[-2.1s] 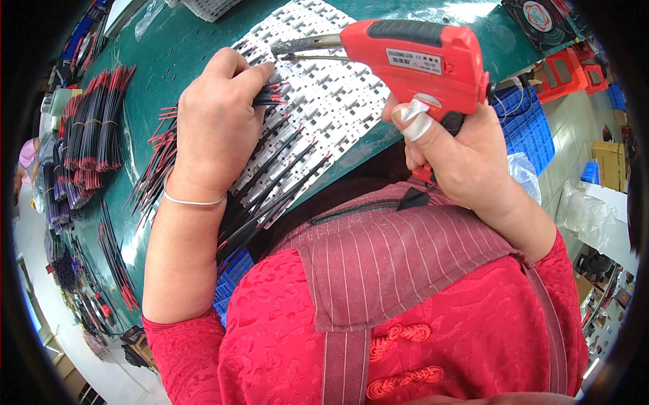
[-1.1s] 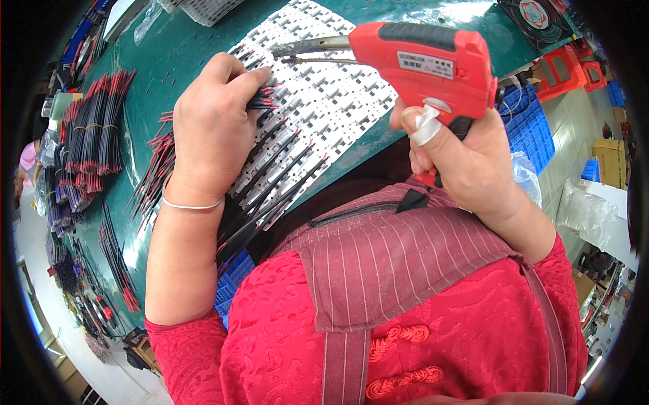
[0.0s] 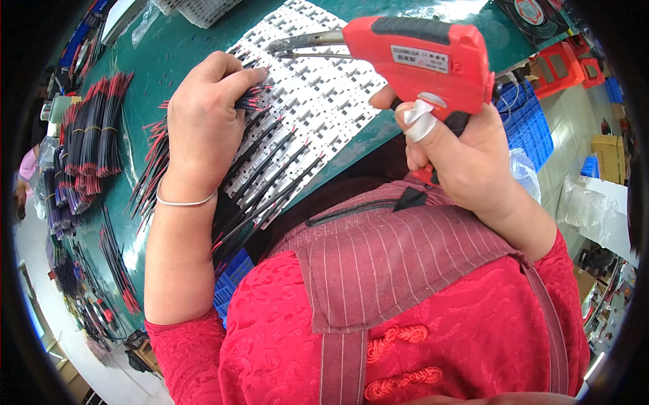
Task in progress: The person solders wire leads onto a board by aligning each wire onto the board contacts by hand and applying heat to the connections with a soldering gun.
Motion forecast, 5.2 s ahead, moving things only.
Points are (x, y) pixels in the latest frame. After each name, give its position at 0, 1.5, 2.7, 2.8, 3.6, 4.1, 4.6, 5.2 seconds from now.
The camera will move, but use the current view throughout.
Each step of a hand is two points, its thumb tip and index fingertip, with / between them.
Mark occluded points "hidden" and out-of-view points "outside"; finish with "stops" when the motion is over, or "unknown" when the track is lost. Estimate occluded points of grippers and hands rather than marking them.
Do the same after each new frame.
red soldering gun: (424, 67) (431, 78) (423, 82) (423, 82) (431, 77) (431, 81) (426, 84) (441, 82)
handful of black and red wire leads: (246, 100) (253, 122) (260, 117) (260, 117) (262, 115) (254, 114) stops
left hand: (234, 95)/(259, 76) (234, 117)/(258, 83) (248, 117)/(266, 85) (248, 117)/(266, 86) (251, 117)/(268, 83) (247, 112)/(266, 83) (237, 108)/(263, 80) (240, 110)/(266, 82)
right hand: (404, 106)/(392, 95) (421, 119)/(401, 110) (406, 131)/(394, 106) (405, 132)/(392, 107) (412, 120)/(401, 116) (415, 127)/(404, 120) (411, 128)/(399, 117) (426, 128)/(408, 106)

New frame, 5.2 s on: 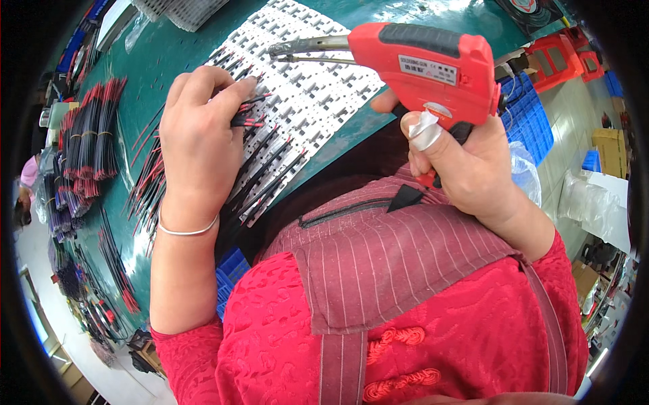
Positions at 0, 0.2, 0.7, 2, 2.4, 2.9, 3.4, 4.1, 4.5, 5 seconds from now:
red soldering gun: (428, 74) (435, 74) (449, 84) (434, 97) (432, 97) (452, 97) (440, 98) (457, 101) (465, 102) (468, 112)
handful of black and red wire leads: (240, 117) (226, 134) (244, 130) (260, 129) (264, 128) (260, 125) (248, 120) (241, 123) (230, 143) (281, 128)
left hand: (228, 112)/(251, 83) (220, 114)/(243, 69) (225, 125)/(250, 86) (251, 125)/(270, 91) (254, 123)/(273, 90) (254, 122)/(274, 89) (242, 116)/(269, 89) (246, 117)/(270, 86) (225, 122)/(261, 75) (248, 127)/(282, 98)
right hand: (412, 123)/(395, 101) (420, 115)/(402, 94) (431, 132)/(413, 110) (416, 149)/(404, 113) (416, 151)/(407, 123) (429, 146)/(417, 106) (422, 150)/(409, 124) (439, 147)/(425, 123) (443, 146)/(429, 118) (450, 155)/(438, 146)

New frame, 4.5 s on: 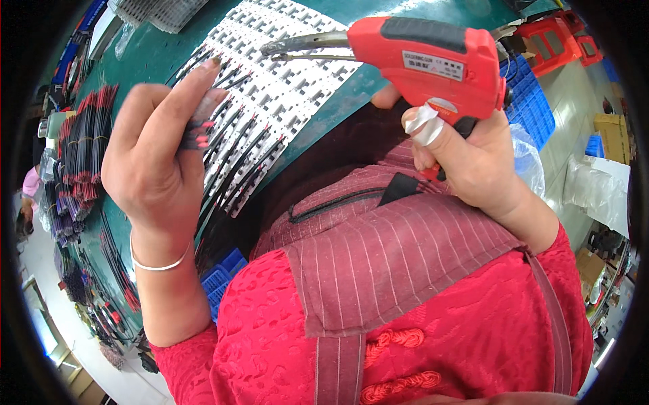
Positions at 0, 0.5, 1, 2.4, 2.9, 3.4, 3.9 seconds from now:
red soldering gun: (432, 69) (439, 81) (433, 86) (431, 82) (431, 84) (428, 92) (432, 88)
handful of black and red wire leads: (193, 137) (250, 119) (254, 117) (257, 114) (244, 113) stops
left hand: (190, 118)/(212, 70) (219, 122)/(247, 89) (230, 123)/(249, 91) (241, 123)/(250, 92) (227, 115)/(246, 91) (223, 117)/(246, 90) (228, 115)/(249, 91)
right hand: (411, 119)/(395, 92) (422, 130)/(410, 121) (418, 136)/(402, 115) (408, 134)/(395, 96) (409, 135)/(394, 105) (408, 146)/(399, 119) (413, 142)/(397, 105)

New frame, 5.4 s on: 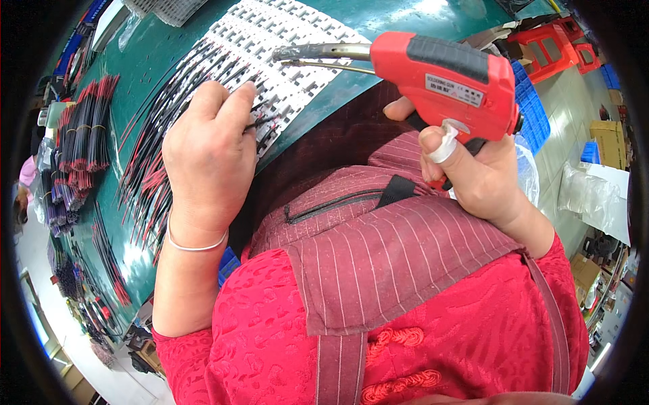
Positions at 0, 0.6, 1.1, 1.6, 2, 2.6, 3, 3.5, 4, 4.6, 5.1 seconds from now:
red soldering gun: (449, 86) (439, 95) (433, 94) (443, 91) (447, 93) (439, 95) (455, 93) (454, 97) (469, 97) (473, 106) (475, 113)
handful of black and red wire leads: (253, 124) (262, 120) (264, 120) (265, 120) (259, 120) (253, 113) (253, 114) (244, 120) (255, 123) (270, 116) (280, 113)
left hand: (236, 122)/(251, 91) (246, 120)/(263, 90) (252, 120)/(263, 93) (248, 119)/(265, 91) (248, 120)/(262, 95) (240, 108)/(259, 92) (238, 110)/(260, 93) (227, 121)/(252, 89) (220, 130)/(266, 65) (247, 123)/(270, 98) (248, 121)/(274, 95)
right hand: (426, 134)/(412, 102) (419, 145)/(409, 125) (412, 144)/(397, 109) (417, 135)/(407, 106) (426, 143)/(413, 113) (415, 146)/(403, 122) (426, 147)/(414, 122) (432, 146)/(416, 114) (449, 136)/(436, 130) (448, 149)/(436, 136) (450, 157)/(435, 129)

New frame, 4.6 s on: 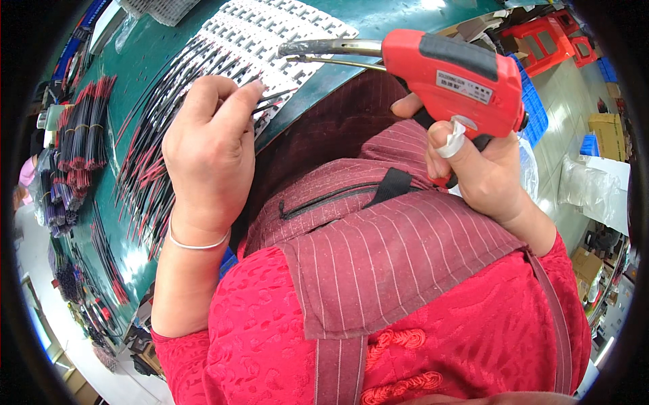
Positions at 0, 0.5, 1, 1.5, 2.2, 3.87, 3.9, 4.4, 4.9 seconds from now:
red soldering gun: (459, 84) (462, 91) (458, 96) (450, 97) (439, 96) (441, 94) (441, 94) (454, 92) (460, 91)
handful of black and red wire leads: (261, 104) (271, 102) (272, 108) (277, 111) (273, 111) (267, 113) (267, 113) (263, 120) (261, 103)
left hand: (239, 112)/(260, 87) (241, 111)/(265, 85) (242, 119)/(266, 89) (251, 119)/(273, 90) (258, 113)/(271, 89) (252, 108)/(266, 91) (253, 107)/(266, 91) (242, 110)/(264, 84) (249, 107)/(263, 64)
right hand: (436, 127)/(424, 116) (439, 136)/(423, 110) (433, 143)/(420, 102) (432, 140)/(414, 105) (419, 142)/(406, 115) (424, 140)/(410, 126) (424, 141)/(409, 129) (428, 138)/(415, 102) (440, 131)/(425, 113)

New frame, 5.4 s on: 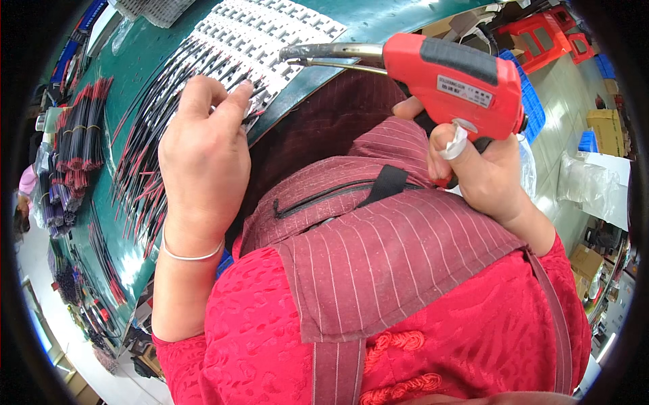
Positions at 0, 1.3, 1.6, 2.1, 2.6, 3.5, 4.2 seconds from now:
red soldering gun: (460, 87) (441, 97) (449, 97) (455, 100) (449, 101) (457, 103) hidden
handful of black and red wire leads: (250, 115) hidden (265, 127) (265, 121) (254, 117) (257, 128) hidden
right hand: (439, 128)/(420, 104) (420, 142)/(407, 114) (426, 145)/(415, 121) (434, 145)/(422, 119) (428, 145)/(415, 109) (431, 149)/(424, 126) unknown

